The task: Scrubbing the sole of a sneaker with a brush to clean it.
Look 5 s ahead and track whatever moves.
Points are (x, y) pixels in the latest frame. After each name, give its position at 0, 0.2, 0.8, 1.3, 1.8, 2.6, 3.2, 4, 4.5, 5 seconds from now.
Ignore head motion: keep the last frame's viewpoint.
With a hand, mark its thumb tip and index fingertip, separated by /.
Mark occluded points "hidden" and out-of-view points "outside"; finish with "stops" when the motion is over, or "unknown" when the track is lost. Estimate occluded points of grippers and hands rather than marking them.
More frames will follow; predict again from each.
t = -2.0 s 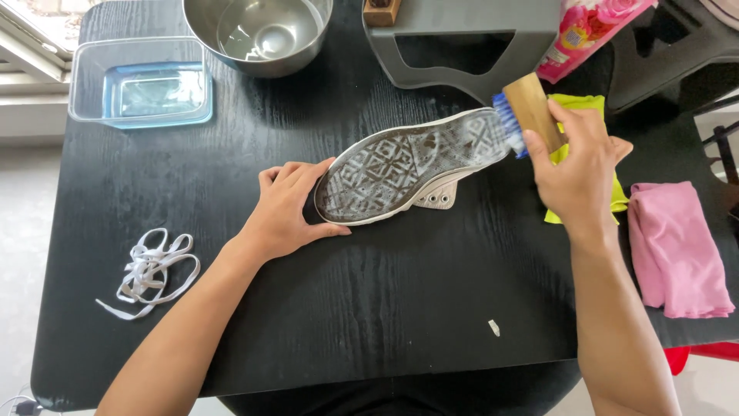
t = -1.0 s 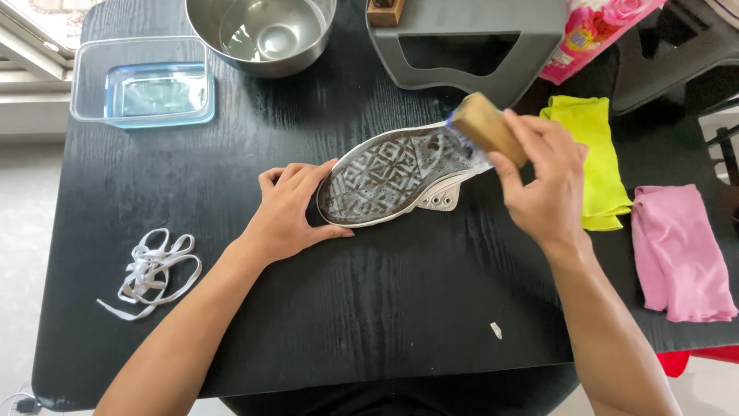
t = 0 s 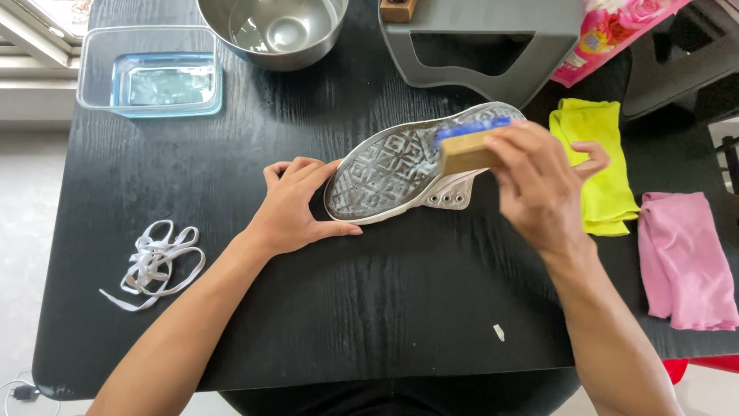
wooden scrub brush with blue bristles: (473, 147) (474, 157) (500, 142) (532, 134) (471, 146) (491, 128) (465, 143) (556, 110) (543, 114) (475, 134)
right hand: (505, 156)/(491, 141) (501, 173)/(494, 142) (526, 164)/(509, 130) (545, 157)/(546, 119) (477, 169)/(482, 135) (501, 151)/(506, 120) (481, 164)/(480, 131) (576, 121)/(574, 95) (538, 135)/(566, 102) (486, 156)/(492, 121)

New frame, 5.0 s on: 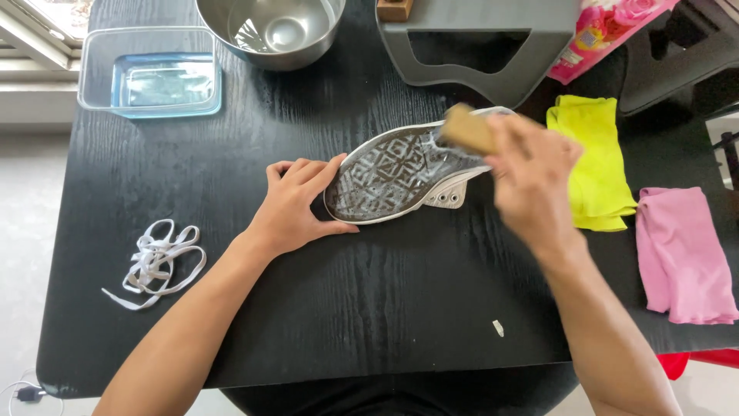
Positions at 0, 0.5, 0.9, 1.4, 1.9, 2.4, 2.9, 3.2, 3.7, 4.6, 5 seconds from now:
wooden scrub brush with blue bristles: (471, 132) (487, 135) (488, 135) (522, 131) (478, 164) (492, 153) (432, 181) (405, 199) (445, 164) (438, 168) (461, 148)
white sneaker with dark patterned sole: (421, 165) (425, 167) (428, 166) (426, 164) (422, 164) (423, 164) (422, 150) (425, 152) (414, 155) (428, 145) (419, 165)
right hand: (483, 154)/(488, 119) (503, 151)/(501, 119) (518, 144)/(502, 112) (546, 144)/(536, 114) (495, 176)/(486, 150) (507, 168)/(505, 136) (447, 191)/(453, 162) (425, 200)/(416, 188) (469, 162)/(458, 157) (457, 182)/(439, 169) (464, 171)/(460, 148)

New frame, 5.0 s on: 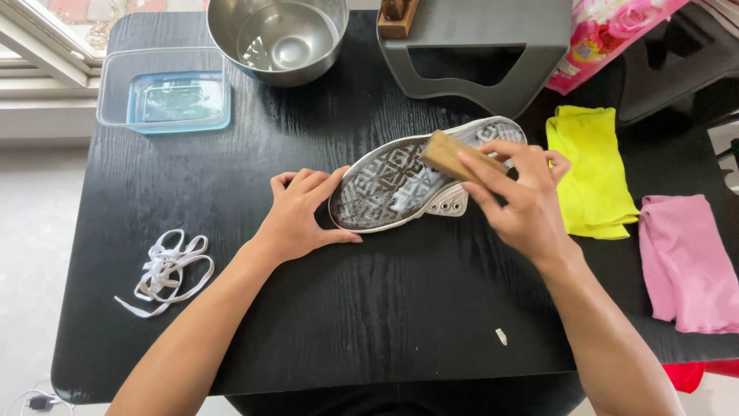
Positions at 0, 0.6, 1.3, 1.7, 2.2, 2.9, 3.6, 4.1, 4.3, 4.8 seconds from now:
wooden scrub brush with blue bristles: (461, 159) (488, 139) (439, 152) (410, 133) (411, 134) (398, 160) (396, 165) (404, 180) (410, 179) (438, 164)
white sneaker with dark patterned sole: (420, 176) (425, 176) (421, 179) (412, 177) (407, 177) (405, 192) (405, 192) (395, 155) (396, 154) (396, 163)
left hand: (359, 242)/(347, 168) (361, 240)/(346, 167) (361, 240)/(346, 166) (362, 235)/(345, 160) (367, 246)/(349, 155) (368, 254)/(350, 154) (363, 235)/(348, 157) (356, 232)/(341, 159) stops
right hand: (464, 181)/(460, 159) (494, 156)/(488, 136) (453, 169)/(442, 150) (430, 147)/(409, 124) (427, 157)/(414, 117) (421, 171)/(404, 139) (423, 171)/(400, 144) (428, 187)/(421, 174) (434, 179)/(427, 170) (460, 166)/(451, 155)

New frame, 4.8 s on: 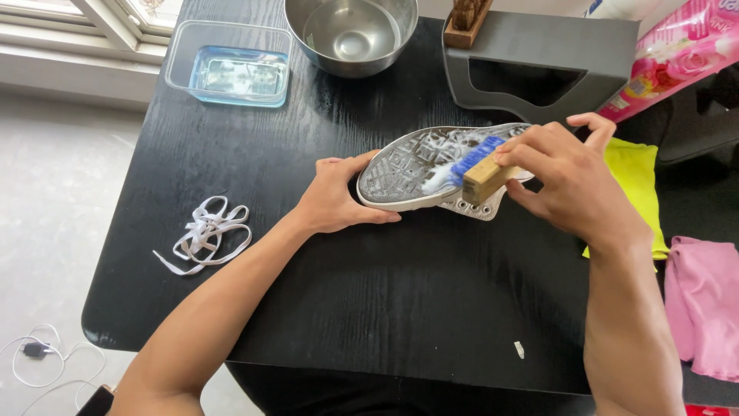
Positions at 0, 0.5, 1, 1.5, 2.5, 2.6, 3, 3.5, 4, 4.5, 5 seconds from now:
wooden scrub brush with blue bristles: (486, 171) (454, 157) (449, 184) (483, 163) (460, 138) (435, 166) (430, 158) (457, 131) (436, 134) (398, 184) (425, 150)
white sneaker with dark patterned sole: (446, 164) (450, 185) (454, 157) (446, 170) (448, 177) (453, 158) (434, 190) (450, 179) (443, 184) (445, 156) (439, 192)
left hand: (396, 222)/(393, 154) (401, 232)/(397, 159) (397, 228)/(388, 158) (398, 226)/(385, 161) (397, 221)/(388, 156) (396, 223)/(386, 157) (400, 226)/(393, 160) (395, 223)/(393, 149) (394, 226)/(395, 150) (394, 230)/(398, 174) (396, 228)/(398, 155)
right hand: (507, 176)/(502, 164) (485, 176)/(454, 147) (481, 197)/(437, 183) (512, 167)/(477, 160) (482, 165)/(451, 135) (450, 179)/(423, 165) (456, 174)/(419, 159) (486, 148)/(452, 130) (476, 152)/(431, 137) (443, 199)/(393, 186) (457, 165)/(416, 150)

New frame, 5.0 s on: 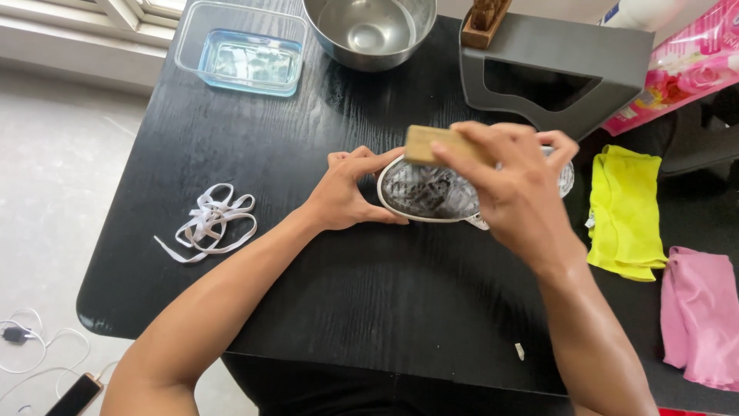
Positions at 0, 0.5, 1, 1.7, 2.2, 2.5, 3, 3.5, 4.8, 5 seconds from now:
wooden scrub brush with blue bristles: (442, 147) (424, 181) (434, 156) (459, 130) (402, 174) (415, 157) (420, 194) (498, 181) (486, 182) (499, 179)
white sneaker with dark patterned sole: (450, 191) (465, 149) (448, 186) (452, 183) (471, 148) (470, 146) (472, 156) (462, 166) (466, 158) (463, 158)
left hand: (405, 225)/(411, 152) (404, 211)/(405, 142) (406, 216)/(405, 145) (406, 223)/(412, 153) (404, 220)/(405, 149) (402, 221)/(403, 176) (405, 221)/(406, 151) (405, 214)/(401, 157) (409, 207)/(402, 160) (410, 206)/(403, 162)
right hand: (473, 164)/(434, 146) (445, 189)/(427, 163) (450, 176)/(441, 153) (471, 148)/(464, 129) (427, 187)/(414, 183) (441, 169)/(421, 163) (444, 212)/(425, 198) (521, 190)/(501, 169) (504, 198)/(504, 177) (519, 199)/(518, 175)

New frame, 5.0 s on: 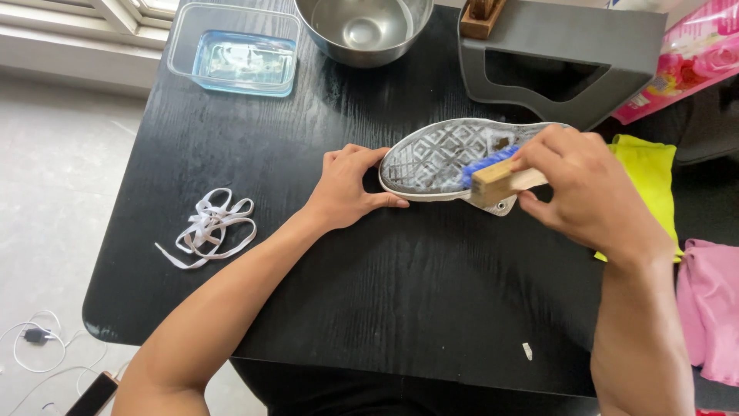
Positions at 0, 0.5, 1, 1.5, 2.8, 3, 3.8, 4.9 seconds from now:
wooden scrub brush with blue bristles: (501, 176) (502, 179) (484, 181) (466, 188) (436, 141) (407, 167) (496, 134) (472, 153)
white sneaker with dark patterned sole: (464, 155) (466, 157) (466, 152) (465, 152) (429, 181) (475, 139) (460, 163) (465, 173)
right hand: (523, 195)/(521, 171) (513, 193)/(502, 166) (492, 207)/(482, 169) (475, 211)/(463, 176) (431, 170)/(422, 146) (418, 190)/(407, 167) (487, 157)/(491, 118) (470, 178)/(464, 140)

